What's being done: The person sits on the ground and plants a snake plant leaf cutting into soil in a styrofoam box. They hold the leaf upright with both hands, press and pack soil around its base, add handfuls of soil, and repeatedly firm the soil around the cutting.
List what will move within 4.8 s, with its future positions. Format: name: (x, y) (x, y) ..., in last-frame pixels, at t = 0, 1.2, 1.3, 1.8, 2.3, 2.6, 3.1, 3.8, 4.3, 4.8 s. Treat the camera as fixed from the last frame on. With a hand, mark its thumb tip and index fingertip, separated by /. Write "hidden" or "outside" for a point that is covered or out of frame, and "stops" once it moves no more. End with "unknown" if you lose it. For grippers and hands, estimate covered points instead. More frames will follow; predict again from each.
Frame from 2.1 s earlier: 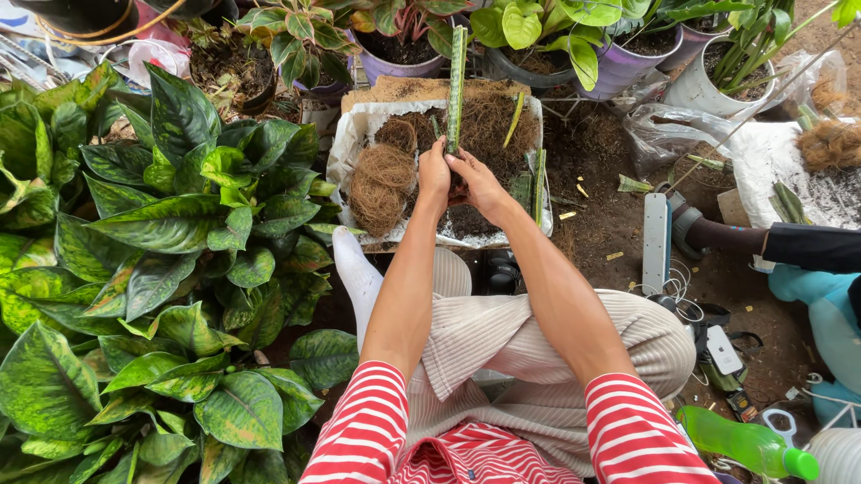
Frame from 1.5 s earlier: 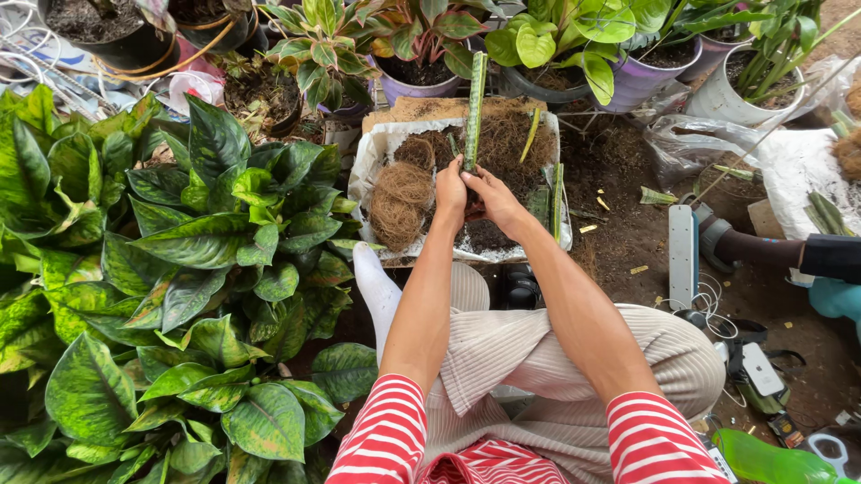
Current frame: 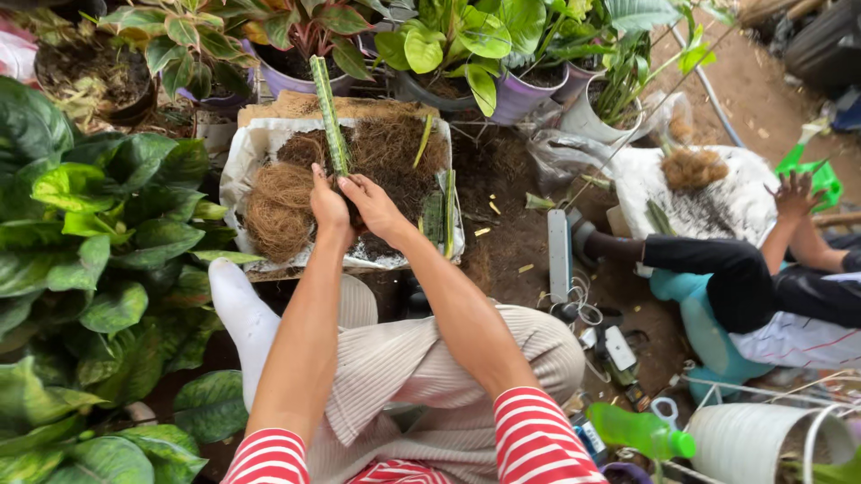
snake plant leaf cutting with soil ball: (331, 126) (364, 155) (363, 144) (368, 118) (363, 114) (357, 115) (344, 113) (357, 112) stops
left hand: (308, 160)/(348, 169) (337, 148)/(375, 159) (337, 146)/(374, 162) (334, 141)/(372, 166) (339, 144)/(372, 173) (339, 144)/(374, 169) (328, 146)/(364, 169) (342, 146)/(371, 172) stops
right hand: (329, 168)/(325, 172) (362, 169)/(351, 175) (360, 168)/(350, 177) (368, 159)/(355, 171) (367, 162)/(357, 182) (358, 169)/(350, 165) (354, 171)/(352, 158) (359, 169)/(350, 169) stops

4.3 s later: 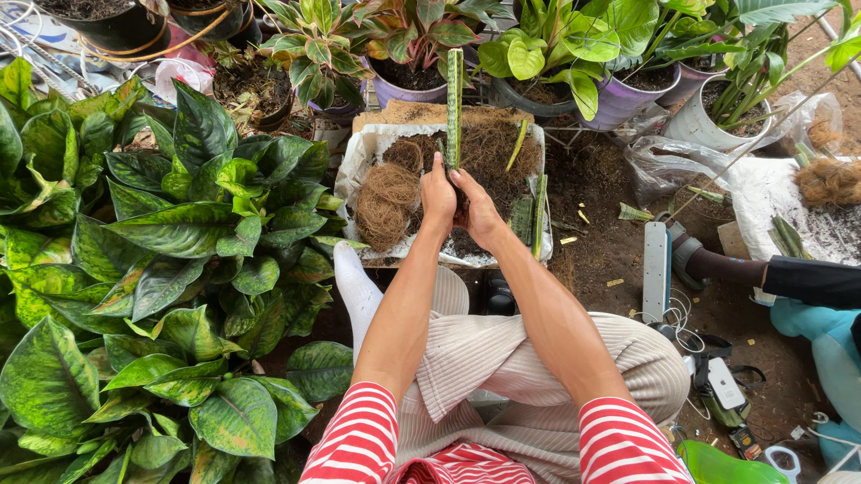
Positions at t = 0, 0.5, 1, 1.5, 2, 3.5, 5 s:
snake plant leaf cutting with soil ball: (453, 118) (453, 118) (452, 118) (451, 120) (479, 116) (529, 122) (505, 110)
left hand: (436, 149)/(460, 176) (436, 148)/(458, 178) (421, 147)/(463, 165) (418, 147)/(458, 161) (440, 152)/(466, 147) (429, 153)/(456, 158) (443, 152)/(470, 164)
right hand: (454, 170)/(444, 171) (454, 170)/(442, 172) (446, 169)/(440, 173) (447, 170)/(440, 174) (456, 159)/(460, 144) (492, 152)/(488, 153) (477, 157)/(470, 146)

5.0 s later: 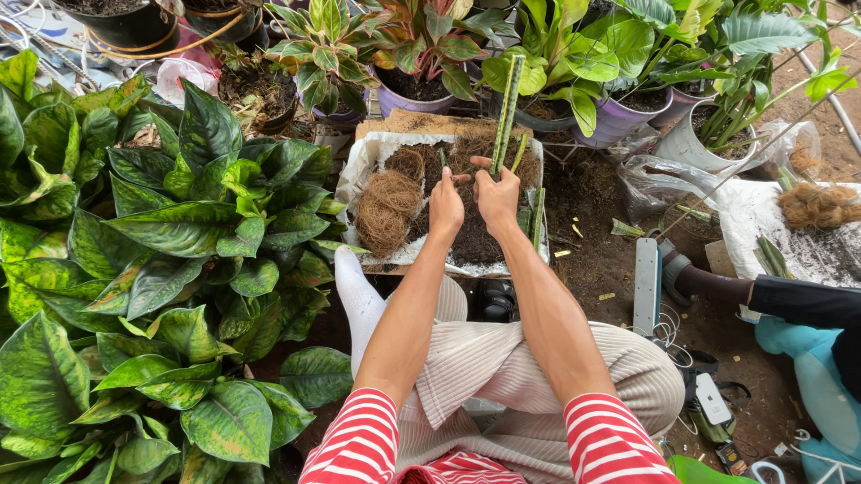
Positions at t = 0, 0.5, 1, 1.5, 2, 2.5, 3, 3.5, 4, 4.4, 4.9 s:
snake plant leaf cutting with soil ball: (506, 124) (506, 128) (487, 138) (481, 144) (500, 131) (510, 133) (510, 135) (505, 129) (507, 133) (509, 127) (514, 134)
right hand: (476, 168)/(470, 157) (478, 169)/(470, 167) (469, 171)/(464, 179) (474, 167)/(467, 169) (479, 161)/(480, 161) (484, 158)/(481, 167) (482, 156)/(478, 171) (478, 152)/(477, 166) (475, 159)/(474, 164) (480, 151)/(482, 177) (486, 158)/(480, 163)

